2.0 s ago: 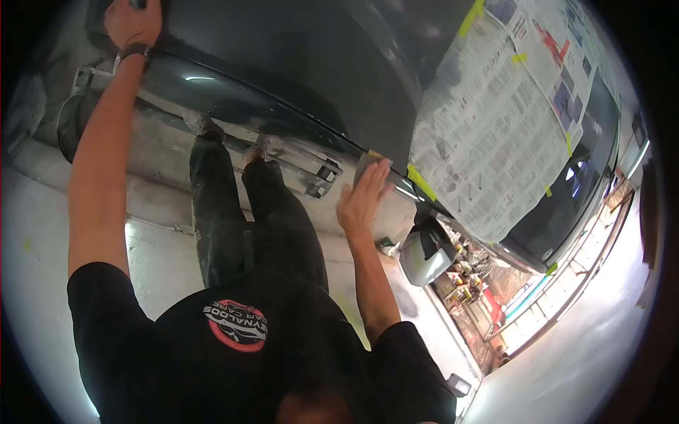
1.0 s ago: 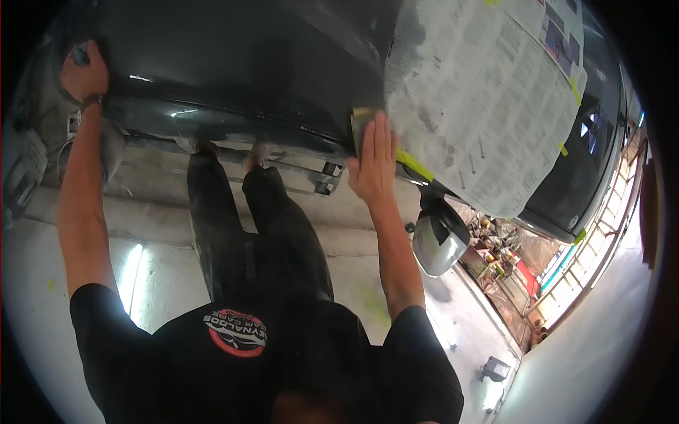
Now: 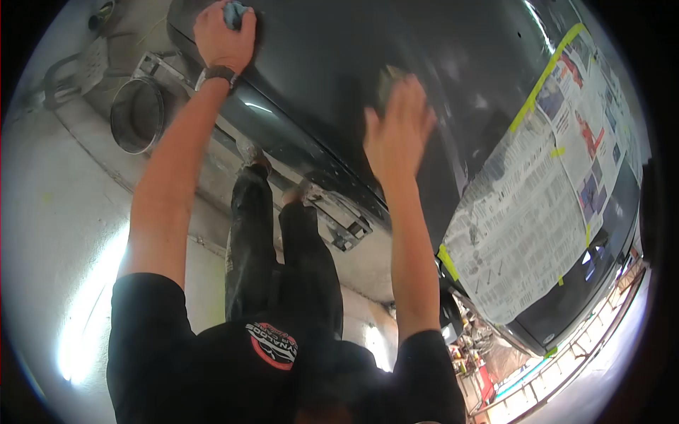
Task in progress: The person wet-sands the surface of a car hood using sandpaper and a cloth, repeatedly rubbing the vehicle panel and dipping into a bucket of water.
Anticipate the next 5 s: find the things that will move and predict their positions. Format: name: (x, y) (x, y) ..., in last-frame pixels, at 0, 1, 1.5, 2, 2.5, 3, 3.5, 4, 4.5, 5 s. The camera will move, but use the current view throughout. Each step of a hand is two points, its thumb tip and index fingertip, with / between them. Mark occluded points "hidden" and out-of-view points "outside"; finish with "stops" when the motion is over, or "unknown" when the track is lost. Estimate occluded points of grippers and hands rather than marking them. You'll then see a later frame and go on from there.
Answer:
gray sandpaper block: (396, 88) (357, 91) (363, 124) (340, 116) (299, 103) (278, 98) (264, 95) (328, 142) (429, 222) (441, 213)
right hand: (369, 111)/(401, 84) (326, 126)/(362, 87) (340, 150)/(364, 118) (323, 143)/(344, 110) (286, 141)/(297, 100) (266, 132)/(273, 94) (257, 133)/(259, 94) (305, 183)/(328, 138) (398, 229)/(435, 216) (416, 228)/(445, 209)

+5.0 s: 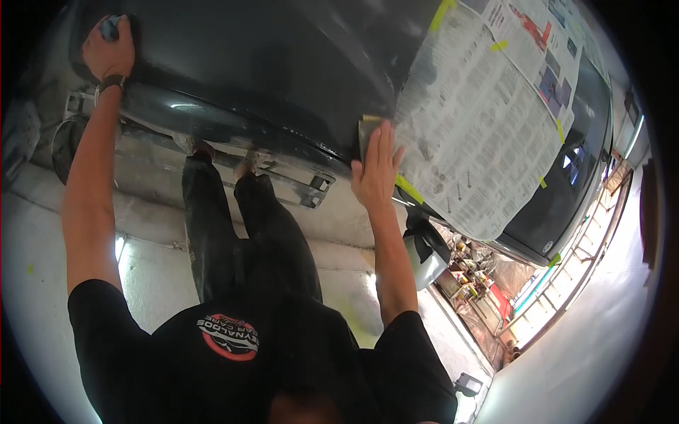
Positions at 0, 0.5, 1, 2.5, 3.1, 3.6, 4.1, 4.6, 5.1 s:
gray sandpaper block: (375, 135) (330, 67) (320, 62) (157, 6) outside outside (134, 2) (151, 48) (144, 54)
light blue cloth: (111, 28) (110, 28) (111, 27) (73, 58) (73, 61) (72, 61) (72, 59) (71, 58) (65, 67)
left hand: (126, 15)/(108, 17) (123, 16)/(105, 17) (124, 18)/(106, 18) (77, 52)/(66, 59) (78, 56)/(66, 64) (78, 53)/(66, 61) (77, 53)/(65, 61) (77, 54)/(63, 62) (65, 58)/(59, 68)
right hand: (352, 158)/(378, 129) (298, 100)/(327, 65) (290, 87)/(323, 57) (140, 48)/(149, 6) outside outside (137, 38)/(124, 12) (159, 75)/(137, 60) (154, 72)/(130, 64)

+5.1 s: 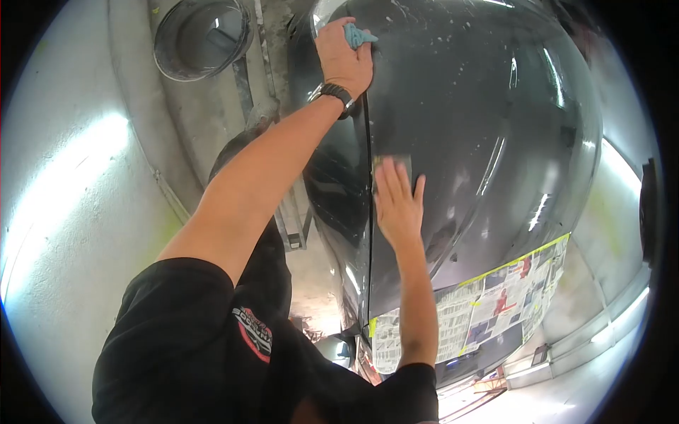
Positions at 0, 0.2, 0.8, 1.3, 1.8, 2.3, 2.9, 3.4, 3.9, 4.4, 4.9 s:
gray sandpaper block: (393, 173) (386, 98) (388, 161) (387, 209) (382, 163) (386, 188) (387, 183) (384, 223) (397, 178) (407, 155) (431, 157)
light blue cloth: (358, 36) (351, 33) (357, 26) (359, 37) (373, 35) (366, 27) (361, 40) (362, 43) (363, 47) stops
left hand: (371, 34)/(353, 19) (367, 33)/(347, 18) (359, 33)/(350, 5) (361, 39)/(341, 13) (360, 34)/(354, 5) (362, 35)/(356, 4) (356, 38)/(340, 7) (354, 40)/(342, 13) (351, 37)/(337, 8) (373, 59)/(351, 33) (374, 58)/(355, 32)
right hand: (377, 187)/(379, 158) (370, 123)/(374, 91) (368, 178)/(373, 150) (368, 228)/(373, 204) (361, 177)/(369, 152) (369, 209)/(370, 181) (367, 203)/(374, 176) (371, 234)/(372, 211) (384, 198)/(386, 171) (392, 179)/(401, 150) (412, 179)/(427, 153)

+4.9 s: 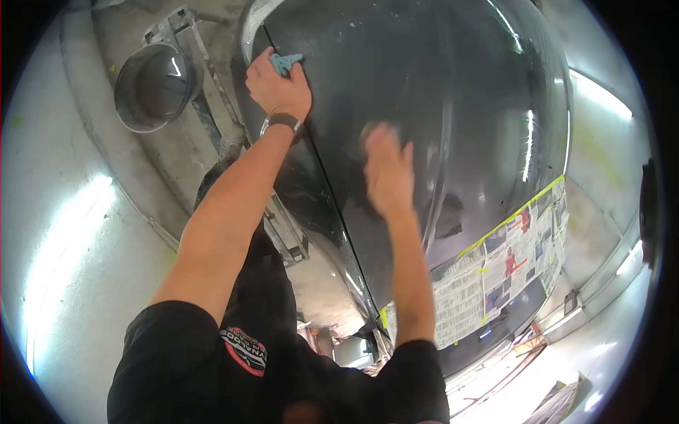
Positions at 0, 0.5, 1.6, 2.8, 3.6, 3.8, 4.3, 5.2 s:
gray sandpaper block: (379, 139) (414, 85) (419, 34) (438, 113) (452, 115) (448, 116) (437, 119) (428, 234)
right hand: (367, 165)/(373, 136) (398, 103)/(408, 79) (392, 45)/(409, 28) (408, 102)/(437, 98) (427, 112)/(450, 104) (421, 120)/(449, 131) (404, 111)/(438, 107) (411, 225)/(433, 229)

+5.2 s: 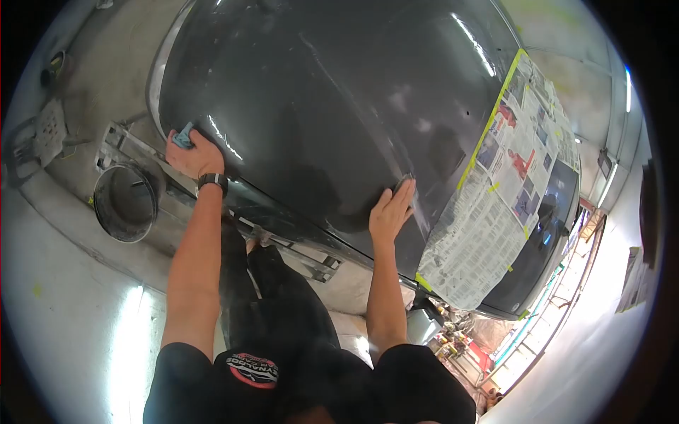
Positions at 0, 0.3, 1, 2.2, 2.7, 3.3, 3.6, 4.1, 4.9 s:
gray sandpaper block: (404, 190) (324, 60) (341, 132) (320, 191) (320, 195) (222, 226) (148, 227) (137, 214) (124, 195)
light blue cloth: (185, 136) (184, 136) (185, 136) (165, 248) (146, 235) (142, 200) (133, 199) (127, 199) (118, 200)
left hand: (192, 130)/(171, 131) (198, 128)/(178, 128) (193, 130)/(170, 129) (168, 246)/(155, 242) (152, 236)/(142, 230) (143, 205)/(140, 198) (139, 202)/(131, 193) (142, 182)/(137, 178) (119, 197)/(120, 188)
right hand: (383, 191)/(406, 182) (285, 76)/(316, 54) (314, 154)/(338, 124) (292, 198)/(315, 177) (297, 198)/(318, 181) (213, 237)/(224, 214) (152, 229)/(151, 215) (129, 187)/(135, 173) (121, 193)/(123, 183)

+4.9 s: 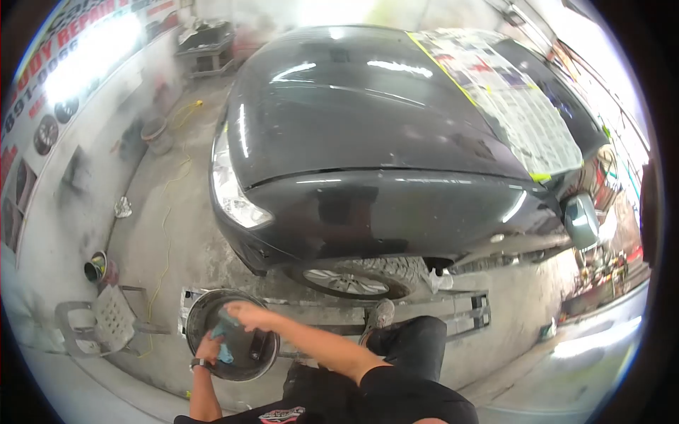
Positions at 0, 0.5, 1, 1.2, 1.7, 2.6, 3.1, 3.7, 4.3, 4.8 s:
gray sandpaper block: (228, 316) (424, 136) (349, 119) (330, 124) (334, 123) (317, 127) (345, 143) (427, 169) (339, 150) (304, 132)
light blue cloth: (222, 343) (377, 133) (261, 142) (256, 148) (255, 157) stops
left hand: (221, 337)/(220, 331) (386, 143)/(370, 126) (260, 145)/(252, 139) (260, 149)/(248, 144) (262, 155)/(247, 152) (258, 158)/(246, 154) stops
right hand: (225, 309)/(223, 307) (431, 143)/(428, 130) (338, 137)/(342, 117) (329, 141)/(328, 121) (328, 140)/(333, 122) (312, 143)/(317, 128) (343, 163)/(345, 140) (412, 187)/(421, 165) (318, 170)/(332, 148) (287, 151)/(294, 127)

